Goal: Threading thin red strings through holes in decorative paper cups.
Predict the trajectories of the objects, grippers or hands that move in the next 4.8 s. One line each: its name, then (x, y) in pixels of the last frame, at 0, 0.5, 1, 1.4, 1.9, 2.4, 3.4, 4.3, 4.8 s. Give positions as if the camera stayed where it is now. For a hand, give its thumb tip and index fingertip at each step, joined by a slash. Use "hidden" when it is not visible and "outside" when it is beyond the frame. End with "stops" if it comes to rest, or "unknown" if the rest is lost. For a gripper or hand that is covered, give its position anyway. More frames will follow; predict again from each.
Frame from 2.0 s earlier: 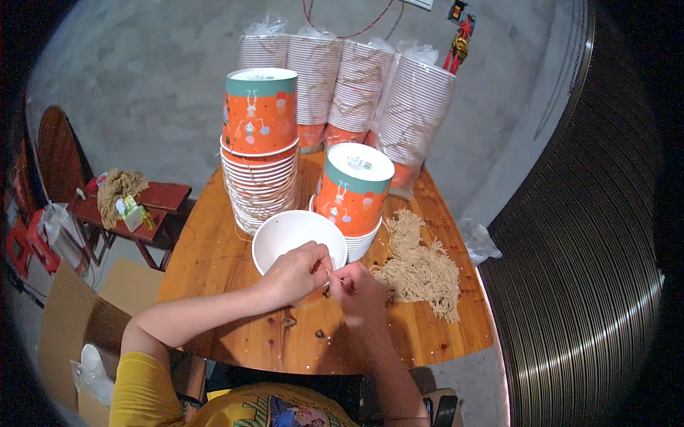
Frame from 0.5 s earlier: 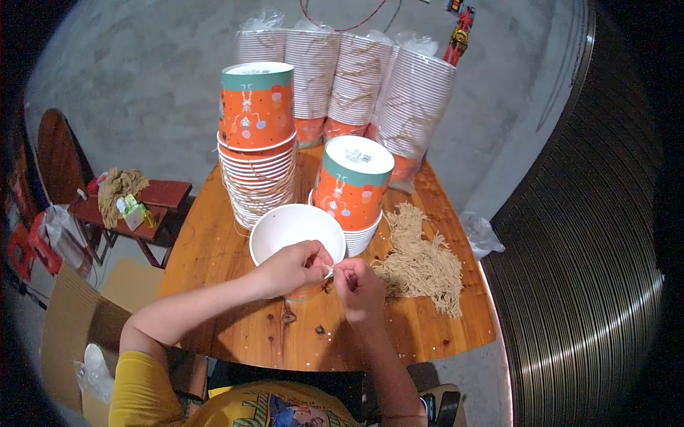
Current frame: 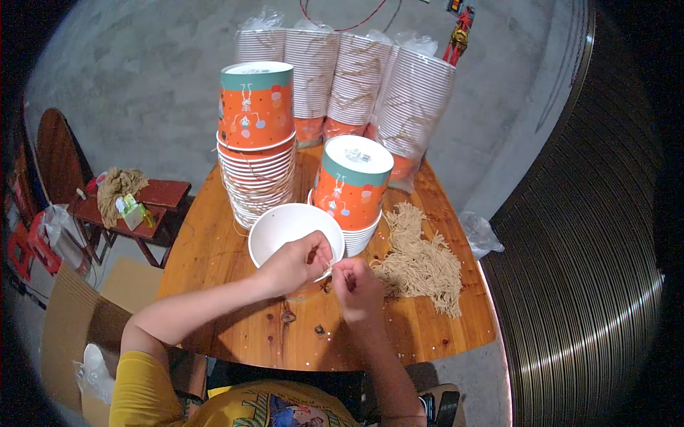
orange paper cup with white interior: (295, 238) (294, 240) (293, 241) (295, 238) (298, 239) (296, 238) (305, 258) (302, 267) (285, 261)
thin tan string: (329, 267) (326, 263) (325, 262) (335, 270) (336, 276) (333, 276) (308, 283) (292, 279) (309, 252)
left hand: (325, 265)/(323, 259) (325, 267)/(324, 248) (325, 269)/(324, 249) (329, 270)/(331, 257) (329, 268)/(324, 266) (327, 265)/(323, 263) (302, 303)/(298, 291) (282, 308)/(280, 301) (226, 259)/(237, 254)
right hand: (335, 271)/(339, 268) (337, 269)/(341, 263) (336, 272)/(334, 266) (338, 270)/(340, 269) (341, 275)/(343, 277) (340, 282)/(341, 285) (323, 277)/(323, 269) (309, 264)/(316, 267) (383, 249)/(373, 253)

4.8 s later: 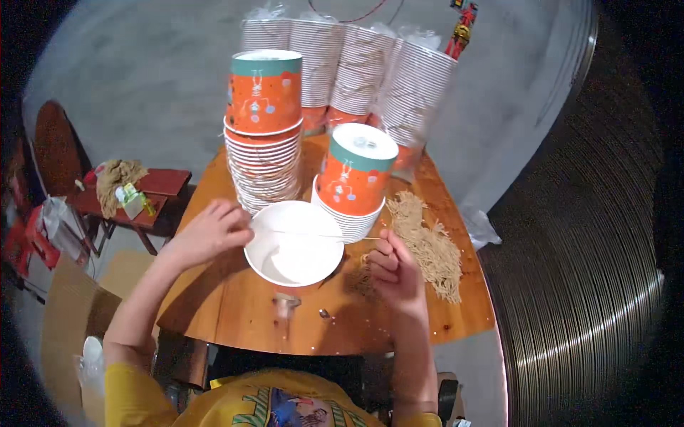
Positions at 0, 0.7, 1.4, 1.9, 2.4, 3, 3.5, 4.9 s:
orange paper cup with white interior: (294, 246) (305, 244) (308, 237) (309, 239) (309, 238) (308, 240) (306, 239) (307, 245)
thin tan string: (318, 236) (315, 238) (298, 231) (306, 240) (305, 243) (322, 248) (318, 243) (303, 236)
left hand: (235, 243)/(246, 238) (306, 297)/(310, 293) (358, 266)/(368, 253) (354, 272)/(348, 253) (353, 264)/(347, 259) (334, 285)/(328, 267) (328, 282)/(333, 262) (342, 264)/(340, 254)
right hand: (391, 233)/(381, 237) (371, 229)/(364, 232) (371, 254)/(371, 252) (365, 259)/(362, 264) (361, 264)/(359, 265) (354, 278)/(359, 277) (345, 275)/(352, 271) (344, 257)/(341, 256)

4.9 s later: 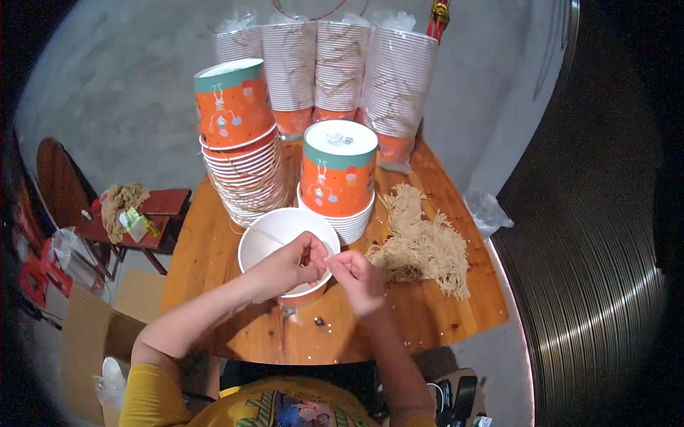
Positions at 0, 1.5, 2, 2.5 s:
thin tan string: (284, 244) (303, 248) stops
left hand: (326, 270)/(324, 259) (339, 280)/(340, 282) (338, 275)/(340, 272) (330, 279)/(335, 271)
right hand: (329, 261)/(327, 261) (346, 286)/(352, 278) (342, 287)/(346, 280) (348, 288)/(344, 280)

